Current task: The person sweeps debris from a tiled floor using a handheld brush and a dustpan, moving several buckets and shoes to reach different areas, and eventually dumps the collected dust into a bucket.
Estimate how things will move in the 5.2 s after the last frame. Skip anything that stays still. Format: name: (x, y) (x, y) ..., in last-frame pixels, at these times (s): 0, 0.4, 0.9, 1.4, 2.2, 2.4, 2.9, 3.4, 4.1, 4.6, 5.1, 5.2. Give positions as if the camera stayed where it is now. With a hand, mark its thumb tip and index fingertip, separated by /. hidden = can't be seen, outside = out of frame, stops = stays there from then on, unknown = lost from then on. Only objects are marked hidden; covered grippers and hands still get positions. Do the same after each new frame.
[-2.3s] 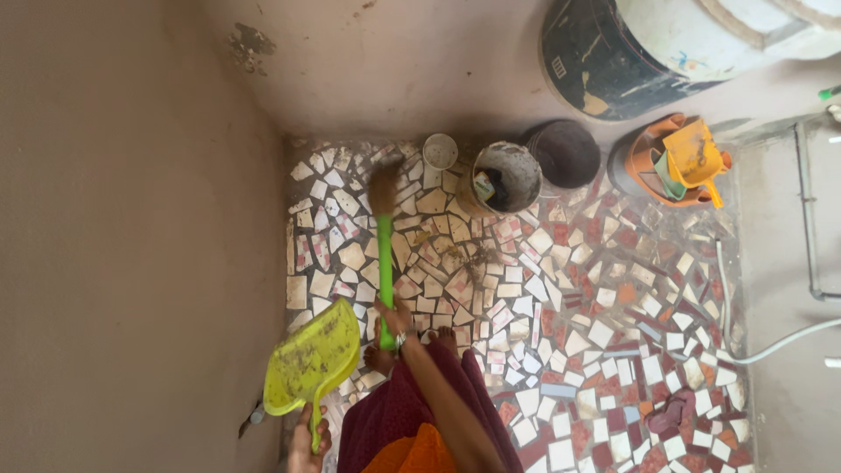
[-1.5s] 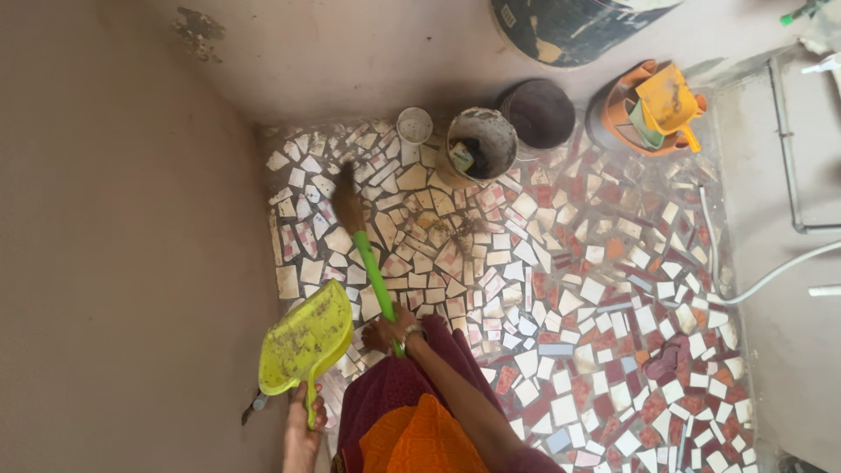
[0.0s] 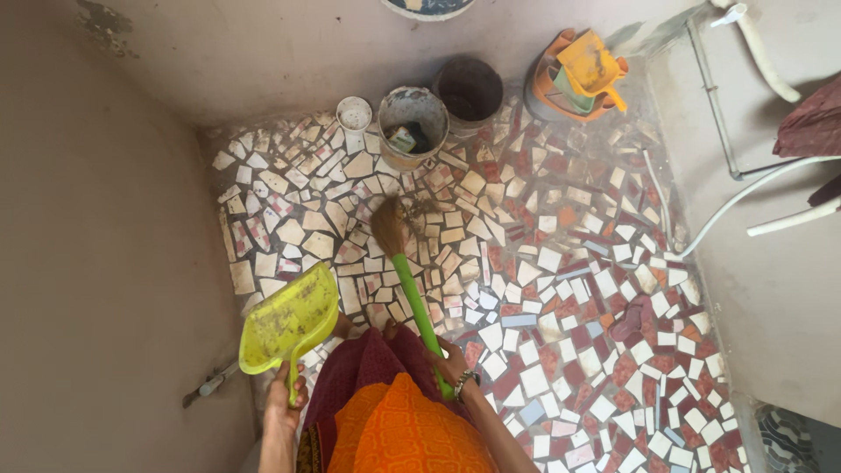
green-handled grass broom: (409, 289) (412, 299) (379, 309) (405, 299) (371, 280) (333, 277) (310, 230) (322, 141) (287, 161) (254, 172) (282, 162) (278, 159)
lime-green dustpan: (289, 322) (297, 327) (304, 331) (281, 339) (272, 313) (270, 303) (207, 268) (179, 260) (170, 251) (182, 247) (203, 238) (209, 235)
small white plastic tub: (353, 114) (353, 114) (353, 114) (353, 114) (353, 114) (353, 114) (353, 114) (353, 114) (243, 97) (173, 103) (214, 84) (214, 84)
left hand: (285, 361)/(303, 367) (292, 363)/(311, 371) (301, 366)/(319, 373) (277, 377)/(296, 383) (267, 354)/(285, 360) (265, 342)/(283, 348) (194, 307)/(212, 317) (159, 296)/(179, 307) (153, 288)/(171, 298) (163, 284)/(182, 294) (192, 273)/(210, 284) (196, 272)/(214, 283)
right hand: (426, 354)/(430, 336) (432, 366)/(435, 346) (414, 374)/(418, 346) (420, 356)/(426, 341) (383, 348)/(391, 322) (357, 333)/(363, 315) (321, 300)/(333, 287) (308, 180)/(320, 181) (285, 219)/(301, 206) (272, 233)/(287, 217) (276, 214)/(293, 206) (276, 200)/(297, 190)

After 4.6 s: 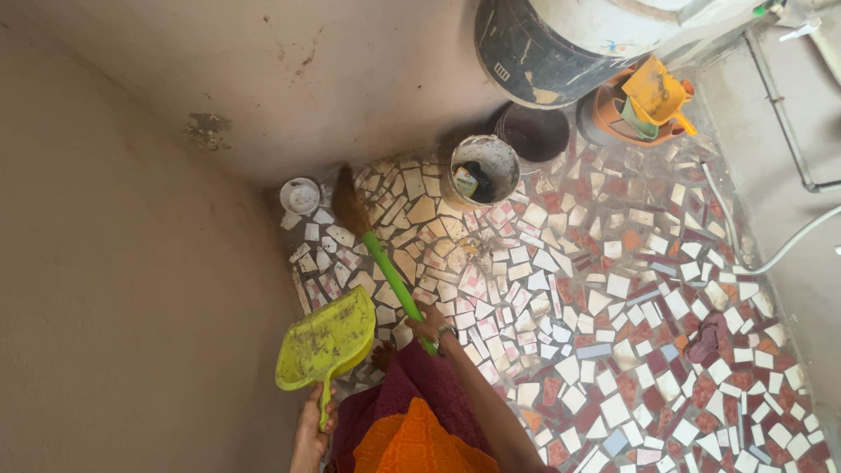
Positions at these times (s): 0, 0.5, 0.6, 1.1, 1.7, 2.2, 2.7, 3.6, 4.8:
green-handled grass broom: (381, 258) (406, 245) (402, 242) (417, 226) (480, 168) (482, 153) (468, 160) (440, 173) (456, 166)
lime-green dustpan: (327, 342) (347, 332) (352, 328) (353, 321) (360, 283) (351, 277) (342, 269) (331, 274) (327, 290)
small white plastic tub: (300, 197) (316, 187) stops
left hand: (317, 382)/(334, 390) (342, 369)/(360, 378) (346, 368)/(363, 377) (345, 352)/(361, 363) (347, 310)/(363, 324) (345, 290)/(360, 301) (337, 278)/(352, 292) (322, 284)/(336, 298) (315, 296)/(333, 310)
right hand: (406, 319)/(414, 298) (408, 299)/(418, 286) (406, 285)/(419, 270) (418, 270)/(426, 262) (457, 197)/(459, 197) (465, 165)/(466, 172) (453, 184)/(448, 189) (427, 198)/(421, 202) (436, 175)/(432, 182)

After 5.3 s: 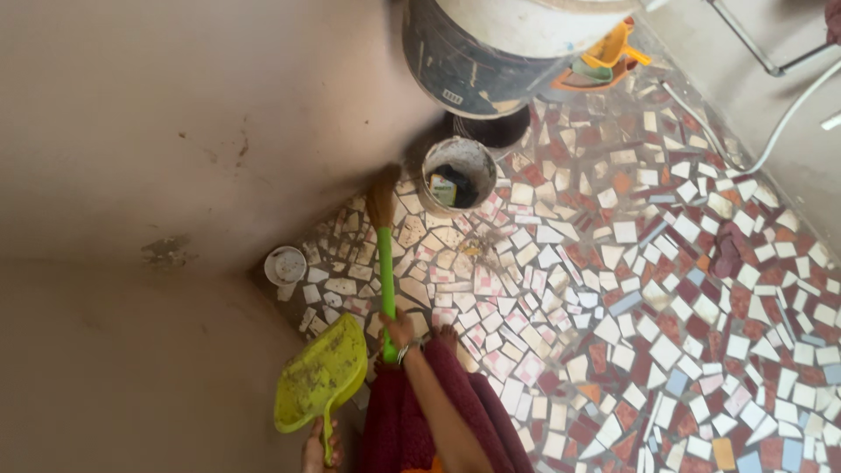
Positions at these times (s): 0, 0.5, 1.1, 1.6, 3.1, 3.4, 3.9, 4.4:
green-handled grass broom: (385, 260) (429, 304) (440, 327) (492, 339) (490, 330) (472, 338) (489, 310) (475, 331)
lime-green dustpan: (322, 376) (362, 378) (384, 376) (393, 365) (402, 354) (397, 355) (407, 351) (418, 344)
cement-stained white bucket with a green packet: (457, 175) (457, 175) (457, 175) (457, 175) (469, 212) (458, 211) (444, 207) (433, 211)
left hand: (317, 411)/(338, 419) (356, 417)/(374, 426) (376, 415)/(391, 425) (384, 404)/(397, 414) (391, 393)/(403, 406) (386, 392)/(398, 406) (397, 387)/(409, 402) (409, 379)/(421, 395)
right hand: (377, 312)/(382, 306) (431, 368)/(430, 362) (457, 400)/(459, 376) (500, 407)/(506, 388) (504, 416)/(511, 380) (492, 441)/(506, 399) (512, 398)/(515, 365) (510, 422)/(512, 384)

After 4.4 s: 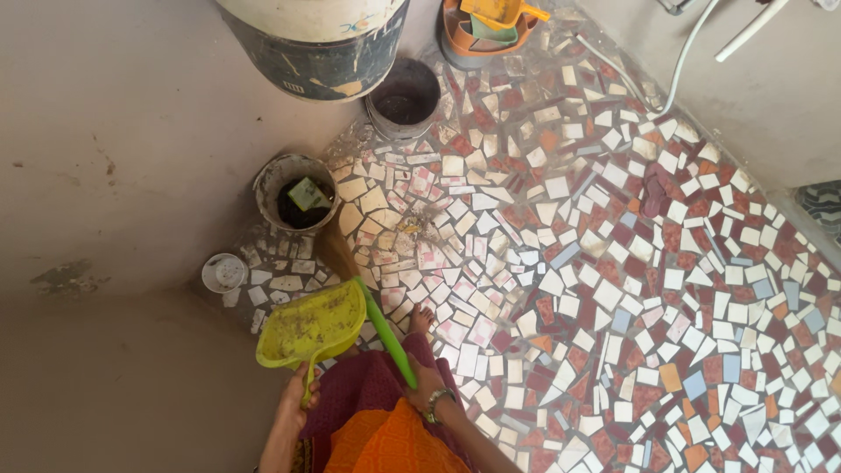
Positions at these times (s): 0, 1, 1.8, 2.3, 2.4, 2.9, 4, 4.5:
green-handled grass broom: (369, 305) (362, 227) (361, 207) (366, 186) (361, 196) (365, 202) (355, 220) (379, 234)
lime-green dustpan: (311, 326) (322, 315) (316, 310) (321, 317) (320, 319) (317, 314) (319, 313) (323, 308)
left hand: (304, 360)/(318, 373) (319, 347)/(334, 358) (313, 340)/(331, 349) (317, 341)/(334, 349) (313, 342)/(326, 343) (313, 341)/(328, 352) stops
right hand: (408, 386)/(410, 350) (379, 277)/(387, 260) (356, 241)/(368, 231) (360, 213)/(359, 220) (358, 232)/(358, 233) (355, 238)/(361, 235) (351, 265)/(366, 248) (375, 269)/(378, 273)

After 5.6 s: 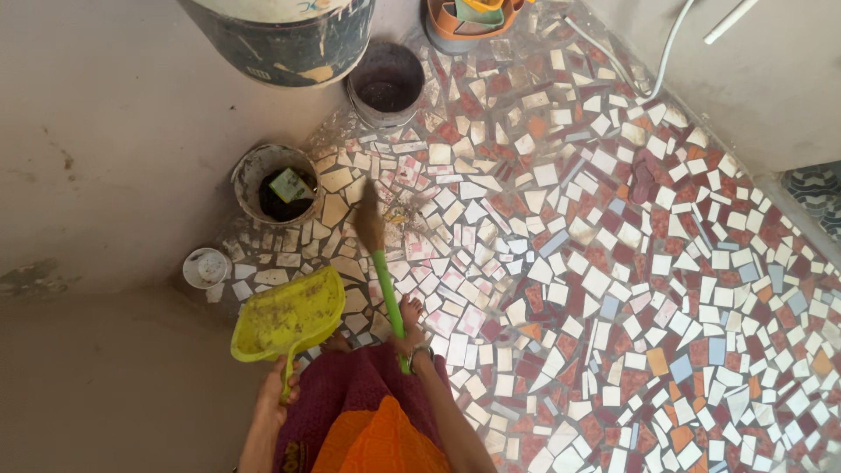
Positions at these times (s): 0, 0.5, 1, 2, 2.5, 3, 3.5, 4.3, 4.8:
green-handled grass broom: (384, 276) (402, 312) (353, 354) (361, 348) (405, 325) (411, 343) (430, 333) (461, 296) (488, 345)
lime-green dustpan: (289, 318) (299, 331) (273, 349) (285, 363) (297, 364) (317, 370) (330, 375) (342, 365) (353, 345)
left hand: (282, 354)/(299, 366) (290, 368)/(305, 382) (267, 390)/(284, 398) (275, 405)/(292, 414) (293, 406)/(311, 416) (315, 416)/(334, 423) (328, 417)/(346, 424) (341, 406)/(359, 412) (351, 387)/(367, 395)
right hand: (385, 335)/(395, 331) (406, 382)/(407, 374) (388, 410)/(387, 387) (400, 385)/(403, 370) (434, 381)/(445, 364) (462, 380)/(454, 357) (483, 381)/(484, 363) (497, 336)/(500, 316) (537, 365)/(532, 349)

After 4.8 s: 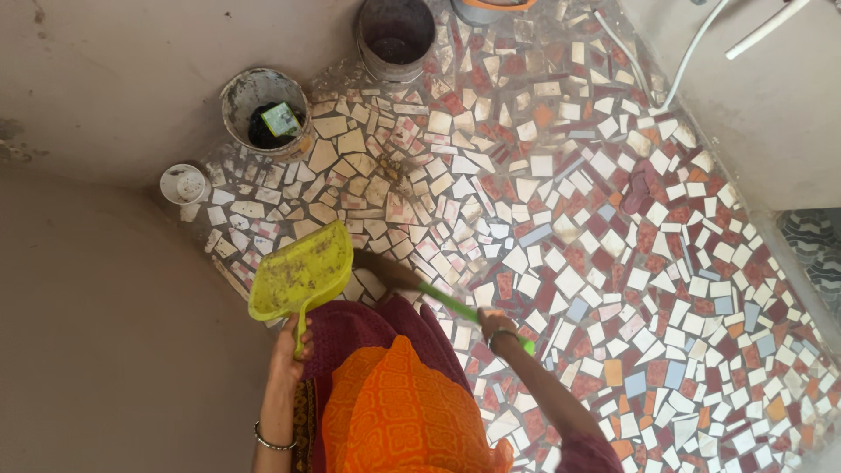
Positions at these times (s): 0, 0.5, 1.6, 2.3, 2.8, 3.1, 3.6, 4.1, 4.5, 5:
green-handled grass broom: (440, 297) (430, 250) (496, 306) (523, 247) (527, 179) (572, 125) (513, 94) (531, 126) (533, 140) (517, 127)
lime-green dustpan: (302, 273) (298, 275) (349, 251) (381, 190) (405, 159) (425, 161) (434, 170) (435, 169) (426, 159) (423, 162)
left hand: (293, 312)/(309, 323) (292, 312)/(307, 321) (339, 287)/(352, 299) (367, 220)/(378, 236) (396, 189)/(407, 202) (419, 189)/(431, 200) (436, 197)/(450, 206) (436, 197)/(452, 205) (429, 188)/(445, 195) (432, 192)/(450, 197)
right hand: (483, 322)/(482, 307) (471, 296)/(472, 272) (479, 343)/(479, 347) (503, 291)/(507, 286) (541, 240)/(548, 224) (561, 161)/(563, 164) (546, 127)/(545, 123) (602, 174)/(584, 149) (624, 187)/(606, 164) (614, 161)/(589, 139)

